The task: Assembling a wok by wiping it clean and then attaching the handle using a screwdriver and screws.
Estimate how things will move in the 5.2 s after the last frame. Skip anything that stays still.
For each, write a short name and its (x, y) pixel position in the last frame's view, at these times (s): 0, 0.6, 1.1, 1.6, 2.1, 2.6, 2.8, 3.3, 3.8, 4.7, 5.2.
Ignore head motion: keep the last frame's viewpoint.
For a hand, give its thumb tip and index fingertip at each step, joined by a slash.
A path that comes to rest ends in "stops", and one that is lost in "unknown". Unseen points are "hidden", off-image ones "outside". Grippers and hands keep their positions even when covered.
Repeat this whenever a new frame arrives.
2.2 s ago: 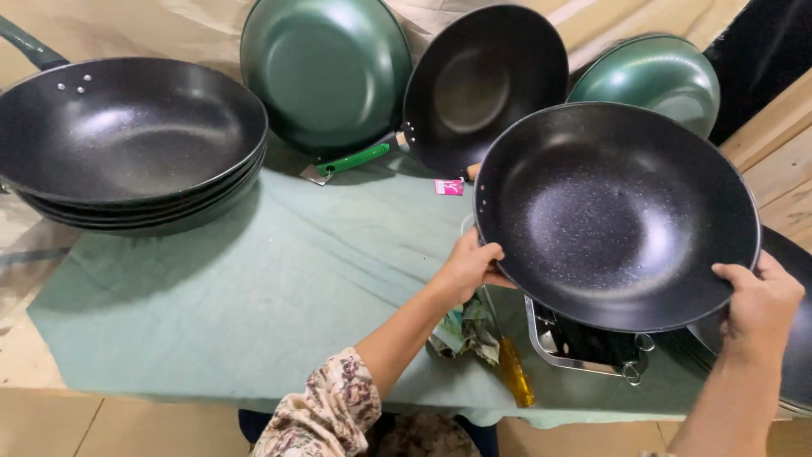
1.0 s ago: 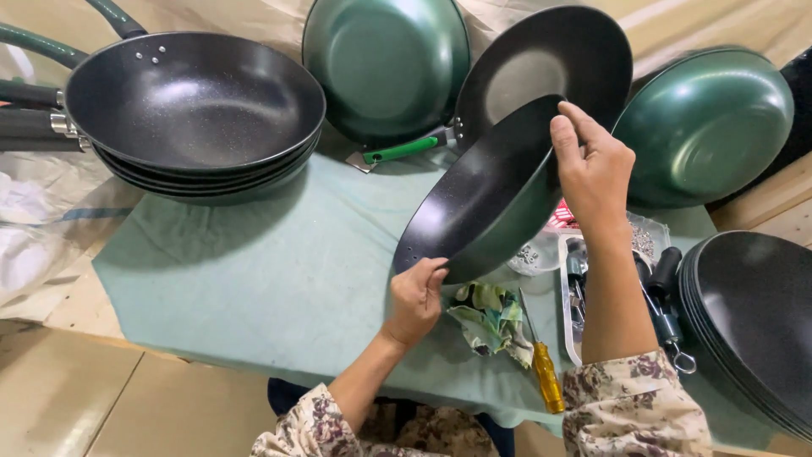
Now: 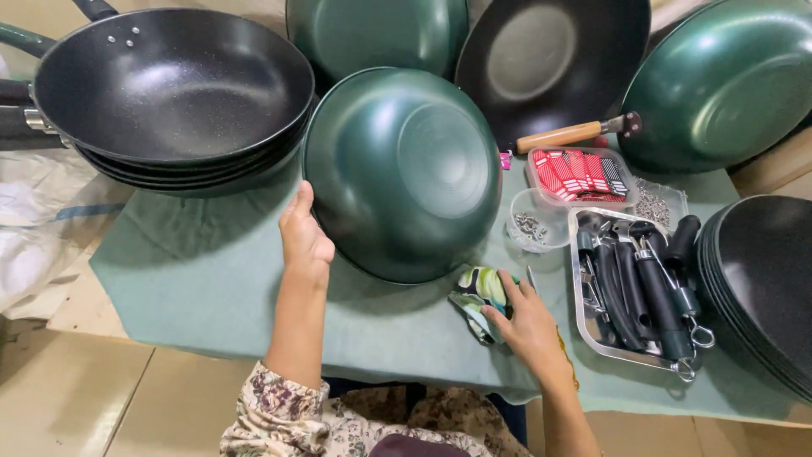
green wok with black interior, no handle: (402, 175) (408, 193) (428, 194) (428, 199) (431, 199) (436, 201) (436, 217) (437, 208) stops
green patterned cloth: (481, 301) (481, 303) (466, 305) (464, 307) (464, 307) (471, 306) (478, 314) (472, 305) stops
straight black handle with green end and hanging ring: (662, 301) (662, 301) (662, 301) (662, 301) (662, 301) (662, 301) (662, 301) (662, 301) (662, 301) (639, 285) (638, 276)
left hand: (305, 182)/(313, 180) (302, 208)/(318, 208) (329, 199)/(341, 198) (327, 208)/(334, 204) (336, 213)/(329, 198) (341, 213)/(335, 198) (364, 209)/(359, 189) (405, 207)/(408, 192) (540, 253)/(558, 244) (611, 309)/(618, 294) (614, 290)/(623, 276)
right hand: (483, 307)/(499, 270) (488, 301)/(502, 267) (468, 290)/(492, 276) (470, 290)/(487, 273) (474, 291)/(491, 276) (481, 290)/(500, 279) (489, 293)/(510, 277) (493, 294)/(506, 274) (576, 275)/(583, 256) (635, 318)/(658, 299) (625, 296)/(651, 280)

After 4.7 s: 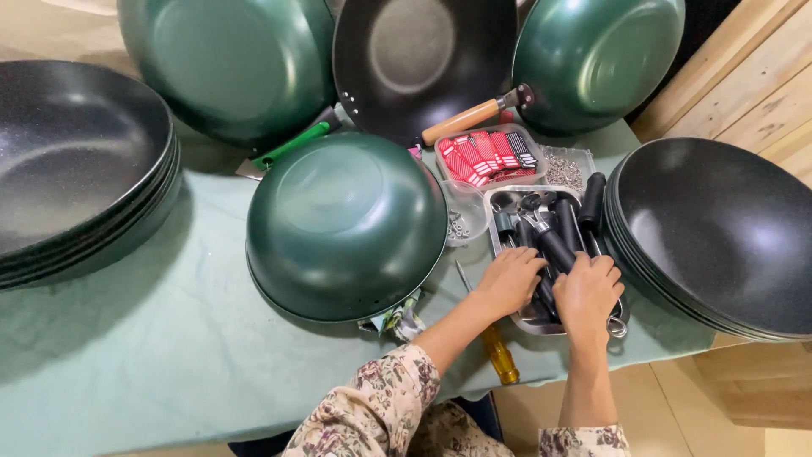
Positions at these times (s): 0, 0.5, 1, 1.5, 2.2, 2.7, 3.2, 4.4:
straight black handle with green end and hanging ring: (558, 251) (546, 248) (464, 324) (435, 343) (371, 202) (362, 187) (359, 189) (366, 186)
left hand: (539, 280)/(542, 264) (529, 266)/(535, 249) (454, 340)/(458, 307) (421, 365)/(425, 328) (301, 210)/(304, 189) (319, 191)/(308, 169) (317, 194)/(314, 170) (451, 246)/(447, 242)
right hand: (565, 281)/(580, 259) (541, 269)/(561, 247) (462, 338)/(480, 302) (430, 366)/(449, 321) (384, 226)/(371, 188) (388, 199)/(372, 168) (377, 205)/(359, 166) (444, 232)/(441, 215)

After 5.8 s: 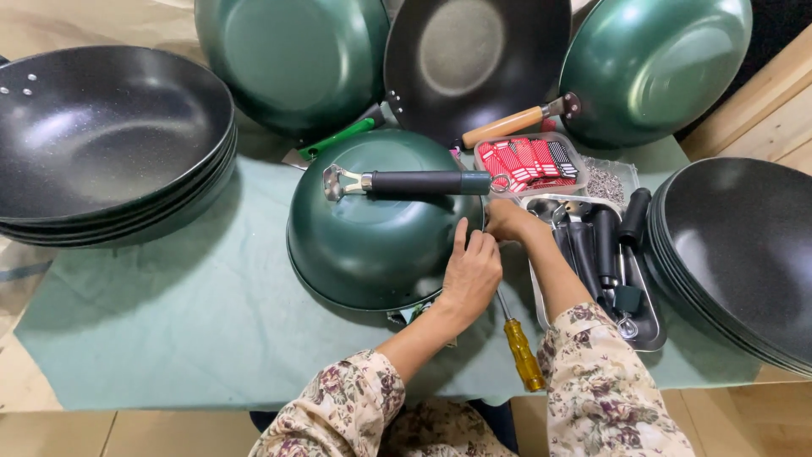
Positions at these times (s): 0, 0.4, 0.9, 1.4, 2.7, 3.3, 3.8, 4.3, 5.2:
straight black handle with green end and hanging ring: (415, 183) (415, 183) (415, 183) (413, 176) (547, 302) stops
curved black handle with metal bracket: (584, 258) (584, 258) (584, 258) (584, 258) (584, 258) (600, 260) (517, 219) (423, 189) (428, 189)
left hand: (491, 254)/(491, 246) (492, 255)/(491, 247) (463, 228)/(468, 215) (424, 211)/(417, 191) (567, 308)/(567, 289) (562, 308)/(563, 285) (505, 239)/(505, 208) (411, 204)/(405, 185) (415, 206)/(407, 183)
right hand: (488, 238)/(490, 230) (489, 234)/(486, 227) (498, 161)/(497, 147) (436, 196)/(442, 168) (598, 304)/(602, 292) (627, 289)/(624, 280) (564, 256)/(562, 234) (471, 200)/(463, 183) (519, 183)/(506, 175)

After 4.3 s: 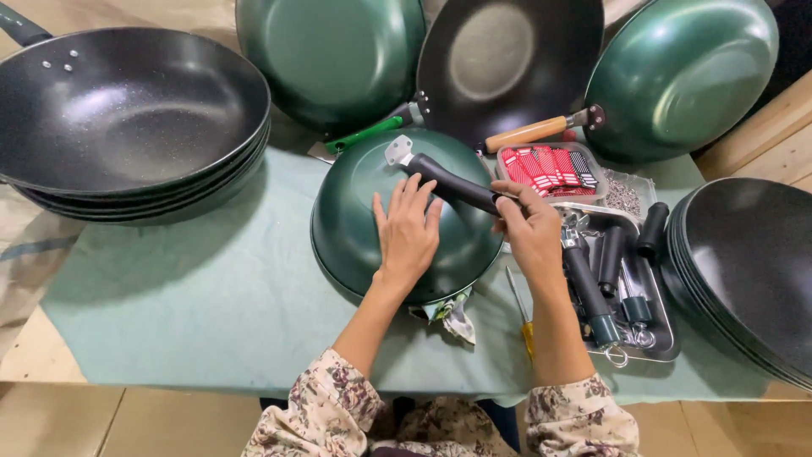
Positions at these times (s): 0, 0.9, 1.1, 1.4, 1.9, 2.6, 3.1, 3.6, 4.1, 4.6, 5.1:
small metal screws and nuts: hidden hidden hidden hidden hidden hidden (535, 242) (517, 267) (464, 305) (463, 307) (473, 310)
left hand: (440, 200)/(434, 181) (444, 202)/(437, 179) (461, 220)/(468, 205) (515, 277)/(518, 270) (520, 285)/(519, 258) (512, 304)/(514, 274) (518, 304)/(522, 306) (503, 271)/(516, 265) (447, 284)/(467, 276) (444, 284)/(465, 275) (456, 288)/(476, 279)
right hand: (502, 199)/(494, 182) (550, 185)/(535, 177) (545, 207)/(538, 195) (511, 233)/(511, 225) (500, 228)/(502, 218) (521, 227)/(517, 220) (536, 234)/(539, 221) (523, 259)/(526, 245) (476, 293)/(466, 282) (483, 297)/(473, 284) (490, 303)/(484, 287)

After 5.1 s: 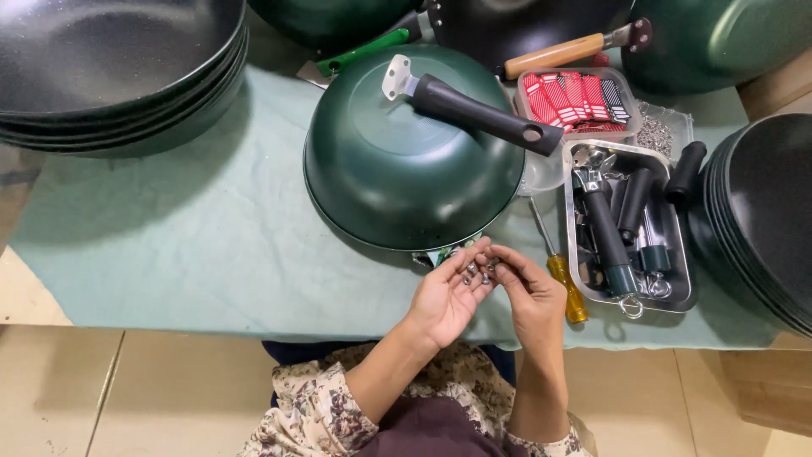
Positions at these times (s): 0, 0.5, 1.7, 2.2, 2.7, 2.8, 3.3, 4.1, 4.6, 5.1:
small metal screws and nuts: (480, 270) (507, 261) (519, 258) hidden hidden hidden (523, 263) stops
left hand: (463, 247)/(485, 237) (499, 253)/(505, 234) (509, 242)/(516, 221) (535, 214)/(534, 191) (532, 203)/(521, 188) (532, 201)/(519, 186) (533, 196)/(523, 180) (530, 193)/(522, 179) (528, 193)/(524, 179) (518, 215)/(520, 201)
right hand: (500, 265)/(494, 247) (523, 262)/(522, 245) (529, 267)/(521, 249) (557, 182)/(556, 176) (513, 171)/(530, 162) (520, 168)/(529, 161) (528, 162)/(526, 155) (525, 162)/(525, 156) (528, 167)/(531, 159) (549, 213)/(544, 203)

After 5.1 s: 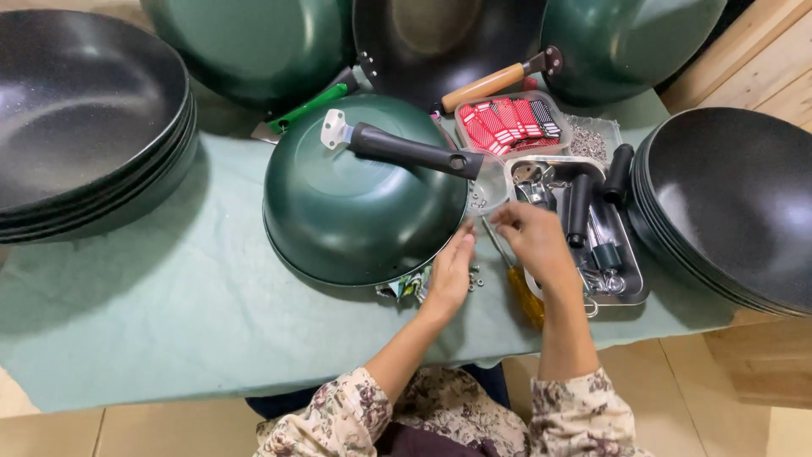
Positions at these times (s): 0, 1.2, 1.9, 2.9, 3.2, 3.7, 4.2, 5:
green wok with black interior, no handle: (365, 190) (365, 190) (373, 189) (373, 176) (377, 168) (395, 161) stops
curved black handle with metal bracket: (409, 151) (423, 151) (480, 306) (519, 294) (494, 286) (468, 301) (460, 305) (462, 302)
left hand: (467, 236)/(469, 222) (364, 274)/(379, 256) (367, 292)/(368, 298) (364, 243)/(390, 245) (385, 230)/(414, 236) (400, 216)/(425, 230) (418, 215)/(425, 235) (417, 216)/(422, 235)
right hand: (497, 229)/(491, 220) (471, 152)/(467, 144) (532, 327)/(530, 318) (584, 336)/(581, 322) (536, 336)/(561, 325) (455, 354)/(511, 357) (438, 363)/(480, 351) (443, 363)/(482, 345)

